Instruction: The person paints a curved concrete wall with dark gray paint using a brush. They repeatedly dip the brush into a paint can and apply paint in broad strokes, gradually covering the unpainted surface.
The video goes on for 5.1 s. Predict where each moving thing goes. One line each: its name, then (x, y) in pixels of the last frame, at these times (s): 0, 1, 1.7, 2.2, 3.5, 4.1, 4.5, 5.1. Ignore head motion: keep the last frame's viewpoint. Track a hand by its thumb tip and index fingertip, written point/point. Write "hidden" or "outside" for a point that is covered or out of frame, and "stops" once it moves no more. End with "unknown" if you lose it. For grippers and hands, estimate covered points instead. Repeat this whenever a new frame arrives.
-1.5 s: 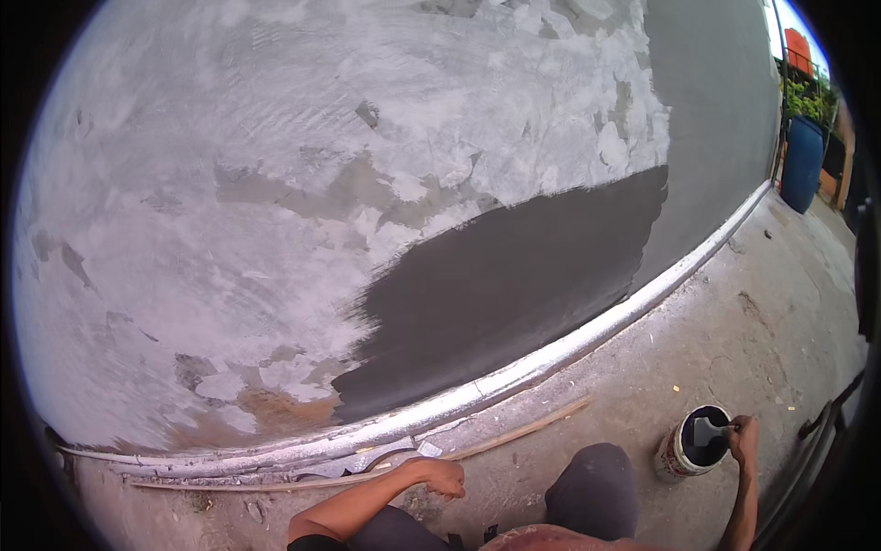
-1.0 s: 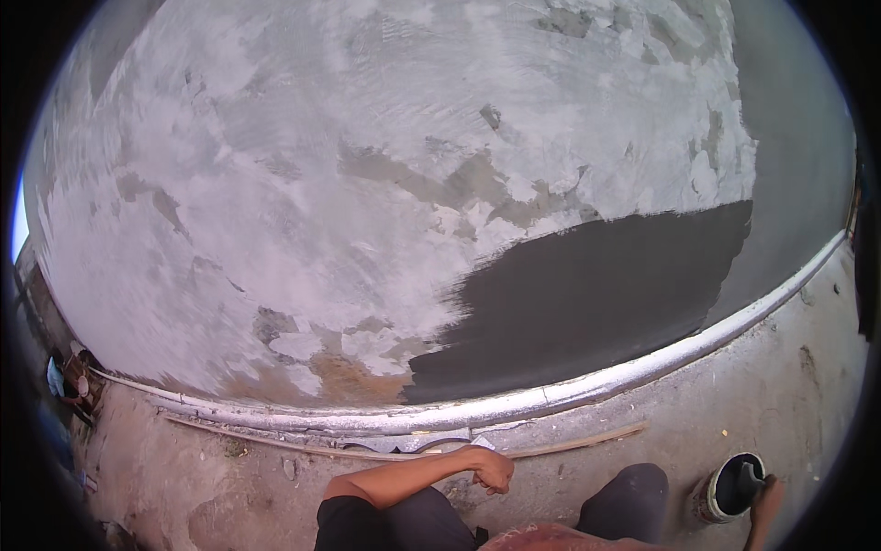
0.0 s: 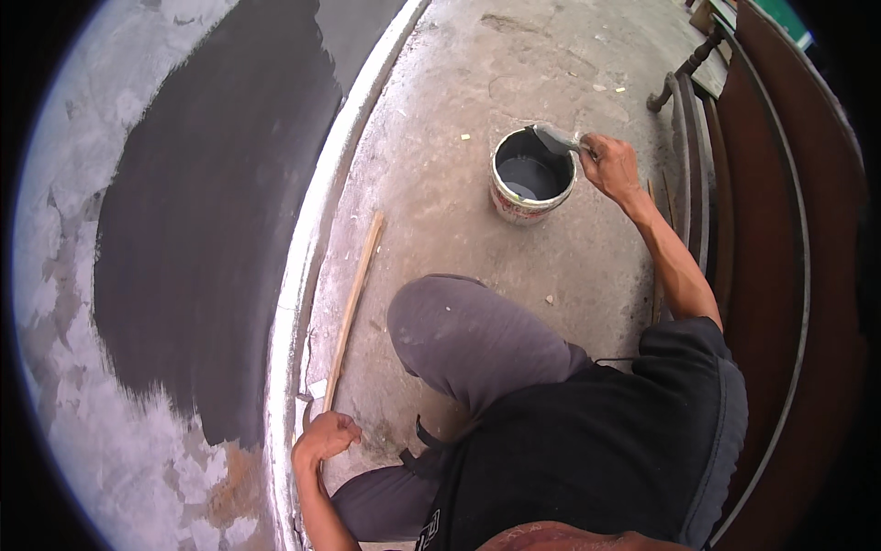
wide gray paintbrush: (563, 142) outside (243, 15) outside (173, 101) (199, 41) (360, 70) (539, 173)
left hand: (357, 431)/(353, 441) (344, 426)/(346, 433) (340, 425)/(341, 435) (342, 430)/(342, 437) (353, 441)/(352, 452) (356, 439)/(353, 449) (359, 451)/(354, 457) (351, 433)/(345, 438)
right hand: (583, 153)/(584, 145) outside outside outside (215, 71)/(210, 69) (219, 51)/(219, 42) (419, 50)/(413, 47) (552, 165)/(551, 161)

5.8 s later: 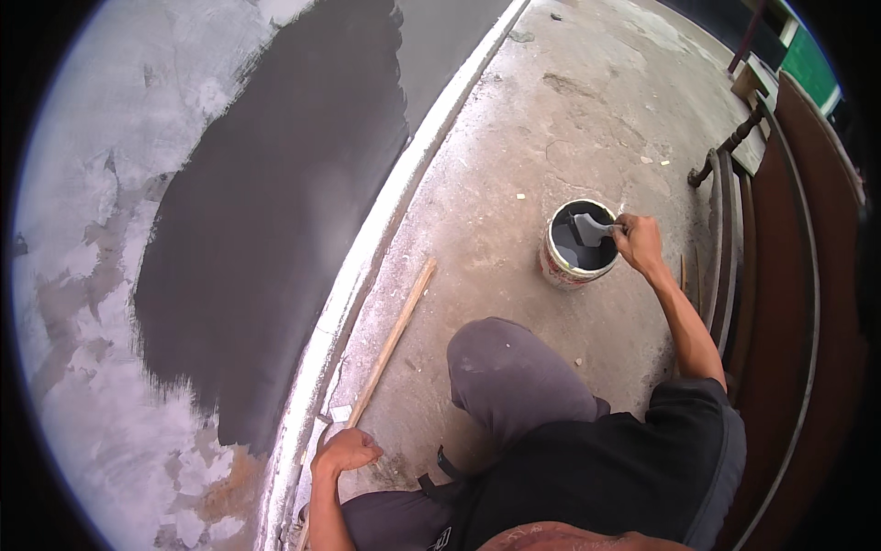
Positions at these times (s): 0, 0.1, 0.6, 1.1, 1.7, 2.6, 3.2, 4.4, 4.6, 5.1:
wide gray paintbrush: (597, 230) (584, 240) (594, 210) (584, 237) (608, 204) (255, 200) (292, 66) (153, 346) (160, 452) (207, 221)
left hand: (380, 453)/(369, 457) (380, 448)/(368, 452) (381, 448)/(369, 453) (379, 446)/(368, 451) (372, 452)/(366, 457) (385, 446)/(377, 453) (394, 468)/(380, 467) (401, 483)/(386, 482) (397, 486)/(382, 486) (407, 492)/(397, 490)
right hand: (617, 230)/(618, 226) (605, 232)/(606, 230) (615, 223)/(615, 220) (606, 234)/(604, 232) (624, 218)/(627, 213) (296, 183)/(292, 176) (313, 68)/(322, 68) (185, 364)/(186, 361) (186, 448)/(183, 443) (223, 234)/(225, 226)

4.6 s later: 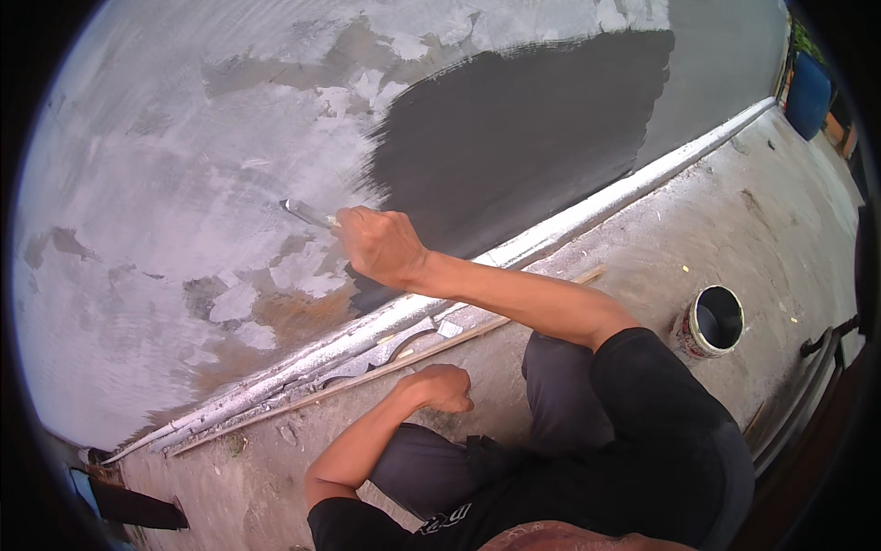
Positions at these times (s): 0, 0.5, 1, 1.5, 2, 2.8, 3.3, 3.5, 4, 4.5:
wide gray paintbrush: (317, 216) (511, 110) (474, 96) (746, 198) (714, 316) (742, 306) (732, 311) (735, 303) (722, 315) (728, 126)
left hand: (466, 405)/(449, 399) (470, 415)/(459, 410) (467, 405)/(450, 400) (454, 383)/(440, 384) (455, 361)/(442, 365) (463, 359)/(450, 362) (471, 360)/(455, 363) (469, 356)/(456, 359) (469, 358)/(454, 360) (459, 358)/(447, 361)
right hand: (345, 233)/(349, 227) (517, 126)/(521, 122) (507, 98)/(509, 93) (772, 208)/(770, 206) (725, 317)/(726, 316) (748, 324)/(751, 321) (745, 319)/(745, 317) (743, 321)/(746, 317) (739, 325)/(738, 322) (745, 139)/(745, 139)

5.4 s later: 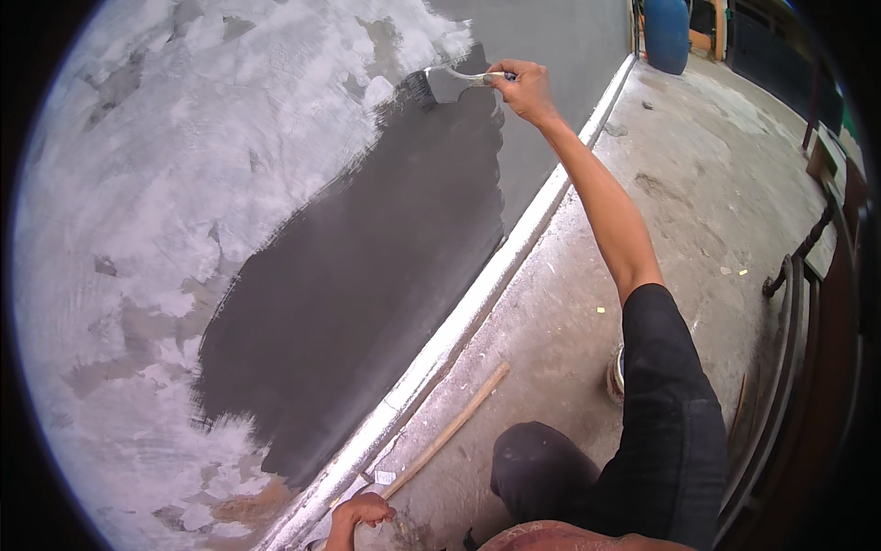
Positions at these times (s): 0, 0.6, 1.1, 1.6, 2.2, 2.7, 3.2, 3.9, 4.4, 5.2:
wide gray paintbrush: (460, 84) (383, 134) (509, 67) (302, 245) (392, 147) (429, 135) (265, 351) (651, 358) (664, 341) (662, 349)
left hand: (395, 515)/(387, 522) (401, 516)/(393, 524) (402, 513)/(396, 519) (402, 511)/(397, 517) (403, 516)/(392, 522) (400, 521)/(392, 525) (404, 519)/(394, 522) (402, 528)/(391, 529) (412, 529)/(399, 528) (417, 530)/(408, 531)
right hand: (489, 78)/(490, 76) (412, 140)/(411, 132) (520, 67)/(525, 68) (353, 233)/(343, 225) (401, 161)/(409, 163) (458, 132)/(461, 128) (303, 346)/(301, 336) (666, 349)/(668, 346) (677, 346)/(678, 343) (680, 348)/(679, 342)

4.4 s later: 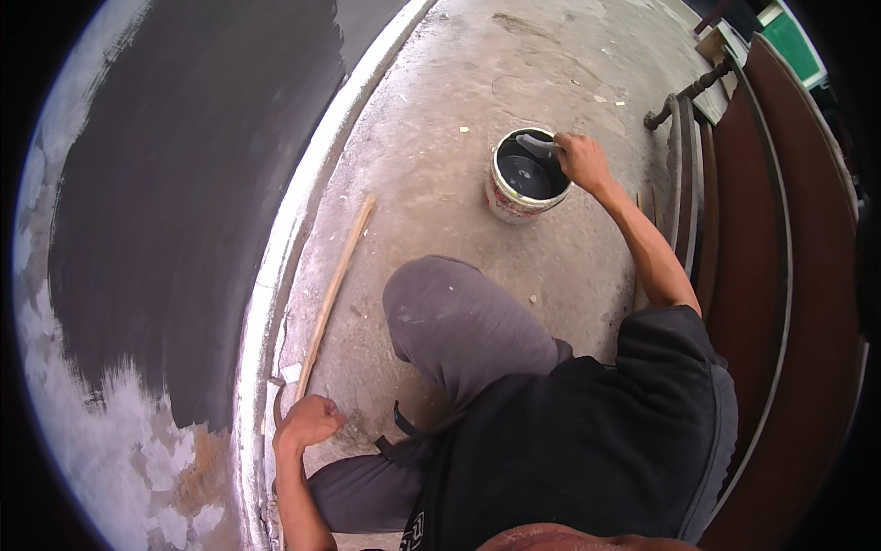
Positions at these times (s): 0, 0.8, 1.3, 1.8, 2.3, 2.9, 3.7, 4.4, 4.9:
wide gray paintbrush: (544, 147) (543, 154) (554, 160) (552, 137) (554, 162) (507, 101) (104, 70) (54, 194) (46, 188)
left hand: (341, 420)/(330, 425) (347, 420)/(339, 425) (355, 404)/(354, 415) (354, 408)/(341, 418) (346, 416)/(337, 422) (360, 406)/(354, 415) (363, 428)/(356, 437) (361, 437)/(353, 440) (354, 430)/(346, 430)
right hand: (560, 151)/(560, 148) (564, 151)/(561, 147) (579, 150)/(578, 144) (574, 138)/(570, 130) (580, 158)/(578, 150) (549, 108)/(545, 104) (127, 54)/(139, 47) (77, 152)/(79, 142) (69, 199)/(69, 189)

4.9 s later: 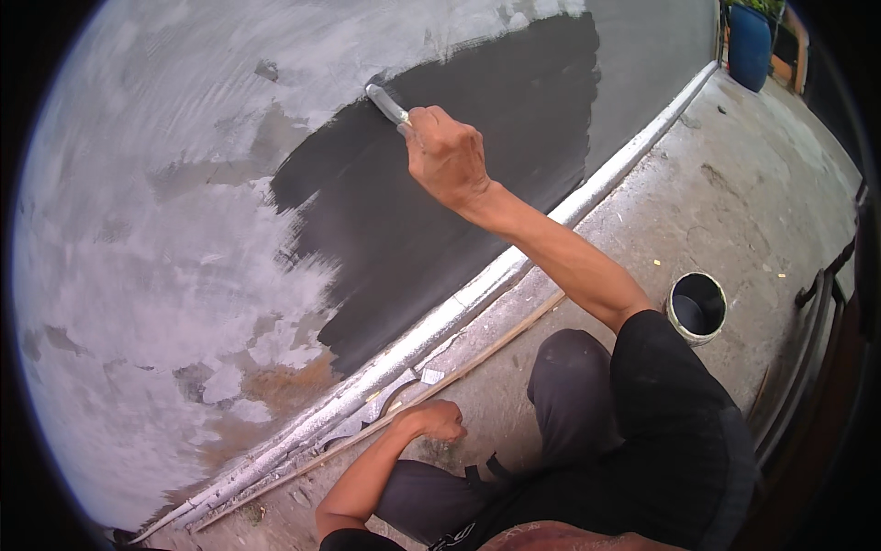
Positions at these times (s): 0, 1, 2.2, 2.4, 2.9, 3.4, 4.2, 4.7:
wide gray paintbrush: (392, 110) (260, 258) (706, 310) (698, 313) (723, 296) (713, 298) (704, 303) (718, 297)
left hand: (460, 435)/(449, 434) (464, 442)/(448, 439) (457, 419)/(446, 422) (457, 414)/(446, 416) (473, 415)/(458, 420) (472, 418)/(458, 423) (474, 410)/(461, 415) (463, 415)/(450, 417)
right hand: (407, 132)/(413, 127) (291, 271)/(297, 271) (720, 304)/(723, 302) (709, 311)/(712, 309) (736, 304)/(738, 299) (730, 298)/(731, 294) (723, 301)/(724, 300) (733, 305)/(734, 304)

